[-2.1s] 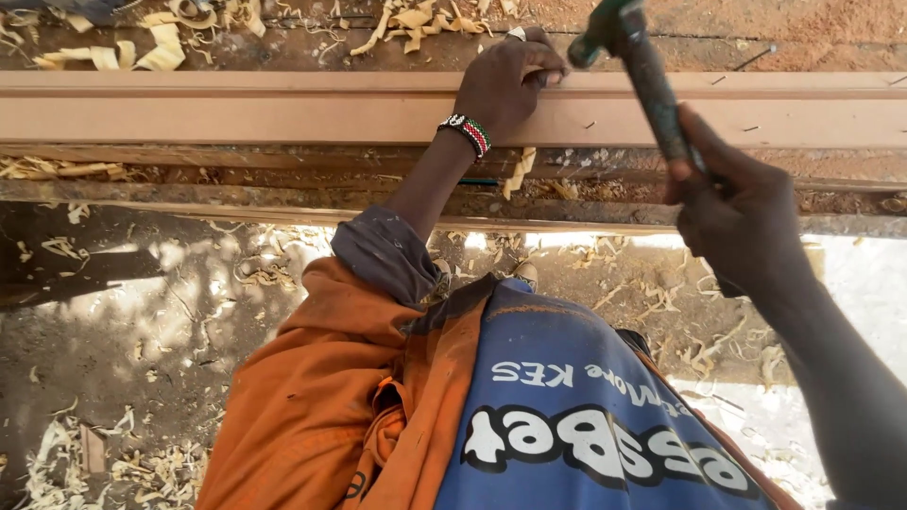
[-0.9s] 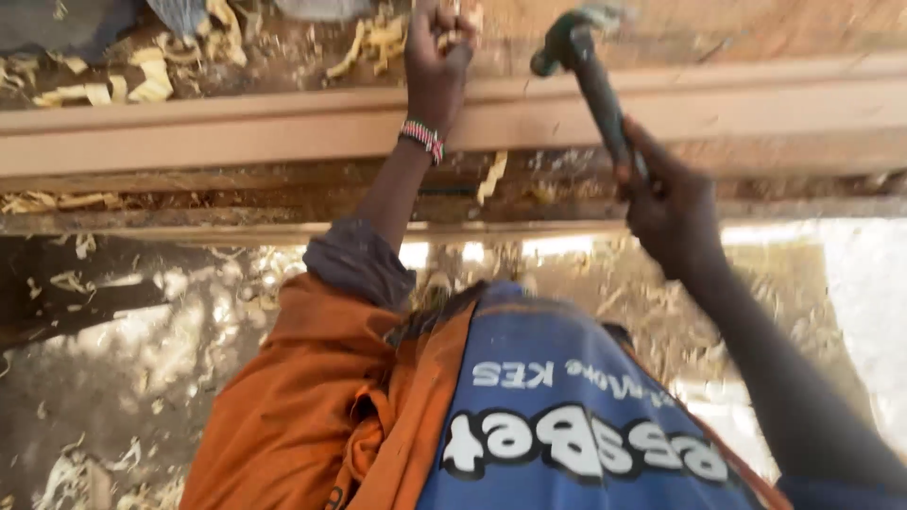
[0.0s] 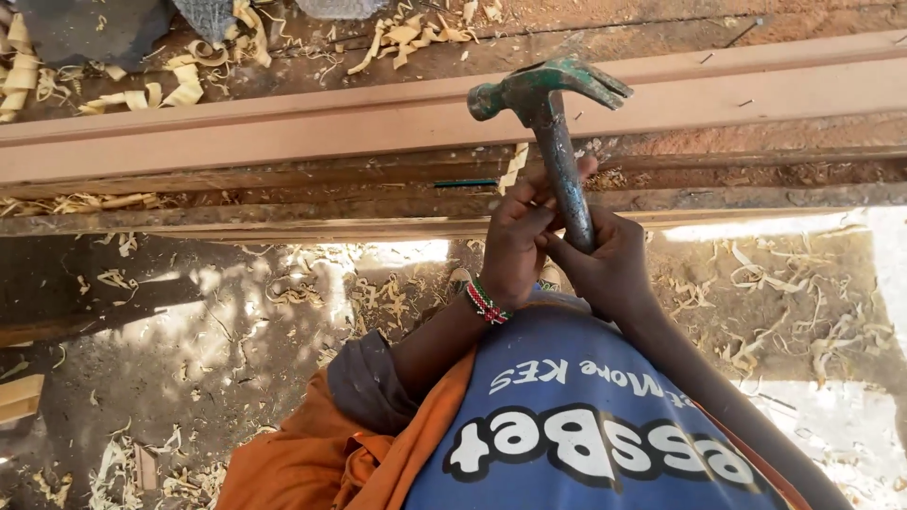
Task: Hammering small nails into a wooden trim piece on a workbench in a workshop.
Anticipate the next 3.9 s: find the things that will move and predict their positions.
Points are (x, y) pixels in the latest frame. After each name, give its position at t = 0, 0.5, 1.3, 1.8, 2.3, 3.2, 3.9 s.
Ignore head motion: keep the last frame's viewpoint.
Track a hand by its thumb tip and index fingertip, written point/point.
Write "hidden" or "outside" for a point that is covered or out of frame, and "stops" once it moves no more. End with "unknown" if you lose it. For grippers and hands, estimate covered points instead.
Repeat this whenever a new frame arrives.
green claw hammer: (556, 144) (541, 148) (561, 126) (514, 132) (479, 138) (498, 133) (518, 162)
left hand: (556, 193)/(565, 155) (520, 193)/(561, 166) (478, 154)/(478, 157) (436, 118)/(440, 121) (439, 122)/(441, 118) (378, 99)/(359, 54) (399, 125)/(384, 84)
right hand: (552, 229)/(561, 227) (543, 230)/(552, 237) (569, 218)/(566, 209) (544, 220)/(553, 164) (525, 219)/(528, 164) (543, 211)/(532, 158) (541, 251)/(555, 205)

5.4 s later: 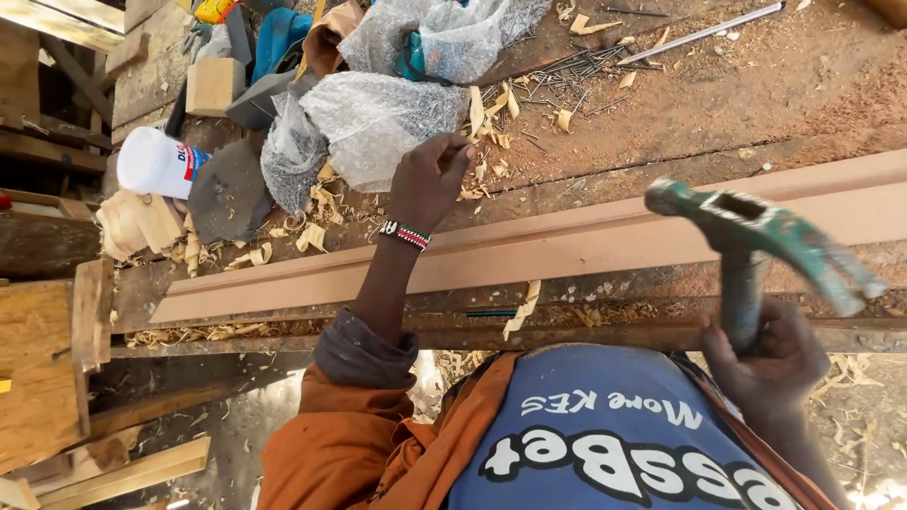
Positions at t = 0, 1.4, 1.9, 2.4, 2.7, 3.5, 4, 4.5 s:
green claw hammer: (743, 269) (734, 250) (716, 254) (754, 219) (717, 214) (594, 239) (613, 214) (661, 195)
small nail: hidden hidden hidden (533, 172) (529, 211) (544, 222) stops
left hand: (472, 150)/(470, 153) (571, 96)/(584, 97) (603, 82)/(603, 83) (527, 174)/(535, 169) (534, 215)/(538, 216) (541, 222)/(555, 215) (526, 220)/(544, 202) (492, 208)/(489, 178)
right hand: (703, 317)/(732, 316) (709, 302)/(725, 294) (703, 308)/(724, 297) (712, 289)/(728, 296) (678, 304)/(695, 280) (621, 341)/(636, 284) (650, 332)/(669, 269) (682, 336)/(712, 266)

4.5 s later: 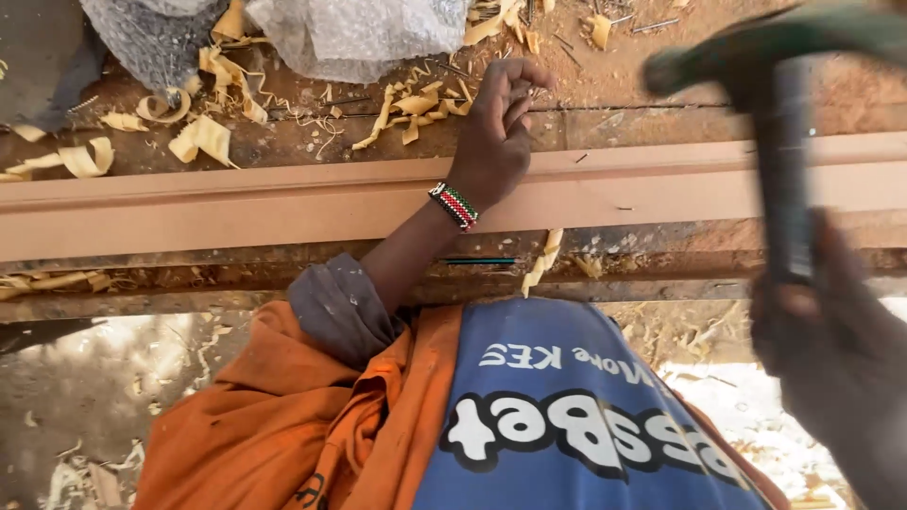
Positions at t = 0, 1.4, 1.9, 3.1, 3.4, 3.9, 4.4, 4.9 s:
green claw hammer: (779, 142) (784, 135) (794, 136) (790, 136) (803, 134) (821, 130) (772, 174) (685, 239)
long wooden trim piece: (673, 184) (673, 184) (673, 184) (673, 184) (654, 190) (780, 183) (785, 175) (785, 175)
small nail: hidden hidden hidden hidden hidden hidden (534, 158) (559, 197)
left hand: (522, 126)/(543, 82) outside (591, 2)/outside outside (460, 141)/(460, 136) (438, 158)/(435, 152) (532, 159)/(534, 157) (545, 190)/(560, 191)
right hand: (778, 298)/(821, 228) (714, 209)/(720, 209) (724, 207)/(726, 207) (725, 206)/(727, 206) (729, 206)/(728, 209) (743, 201)/(737, 206) (721, 268)/(708, 254) (682, 339)/(713, 280)

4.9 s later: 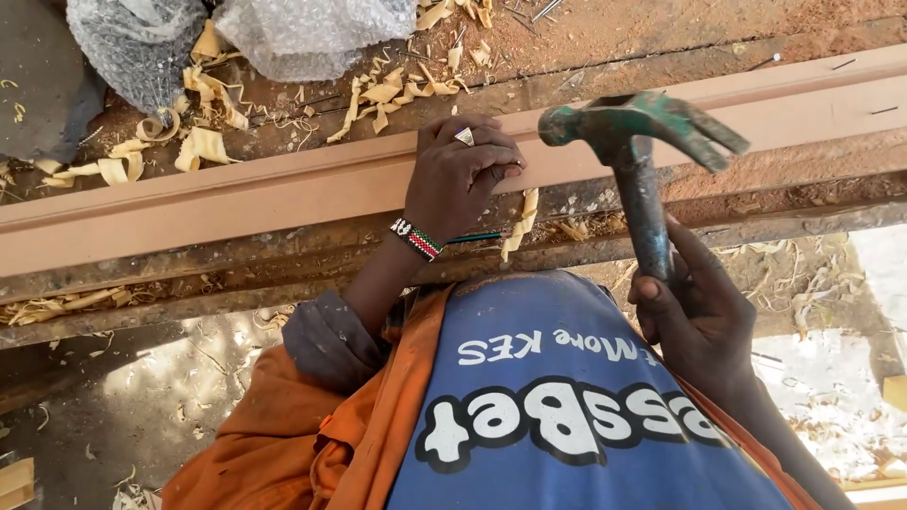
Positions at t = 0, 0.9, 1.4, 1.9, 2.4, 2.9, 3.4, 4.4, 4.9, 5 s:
green claw hammer: (636, 187) (603, 193) (603, 186) (624, 196) (653, 214) (652, 193) stops
left hand: (505, 164)/(519, 163) (504, 170)/(518, 165) (439, 157)/(457, 115) (460, 150)/(465, 116) (518, 5)/(526, 26) outside outside outside outside outside
right hand: (646, 285)/(671, 224) (637, 292)/(648, 237) (633, 283)/(644, 232) (631, 289)/(650, 242) (651, 295)/(670, 255) (652, 269)/(672, 232) (650, 269)/(670, 230) (644, 268)/(667, 229) stops

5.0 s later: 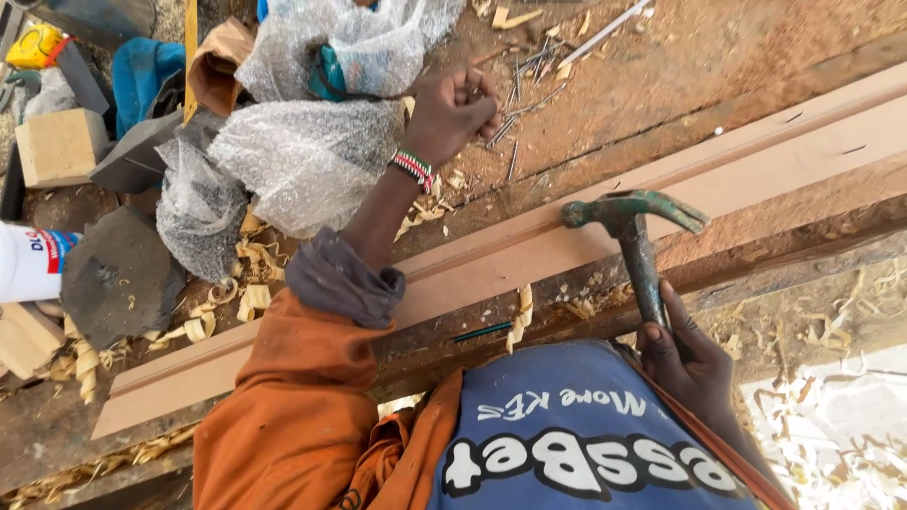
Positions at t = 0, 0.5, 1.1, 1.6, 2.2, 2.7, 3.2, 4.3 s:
green claw hammer: (636, 258) (641, 254) (597, 250) (539, 244) (572, 209) (637, 154) (604, 211) (632, 229)
small nail: (472, 88) (464, 187) (473, 231) (476, 231) (474, 242) stops
left hand: (496, 103)/(492, 100) (467, 191)/(476, 182) (464, 239)/(473, 230) (467, 235)/(482, 228) (445, 233)/(448, 207) (419, 223)/(410, 202) (415, 219)/(407, 208) (481, 87)/(479, 98)
right hand: (651, 332)/(668, 287) (654, 331)/(668, 287) (637, 339)/(640, 276) (603, 318)/(590, 262) (641, 306)/(632, 242) (695, 241)/(672, 239) (628, 292)/(637, 241) (627, 297)/(634, 295)

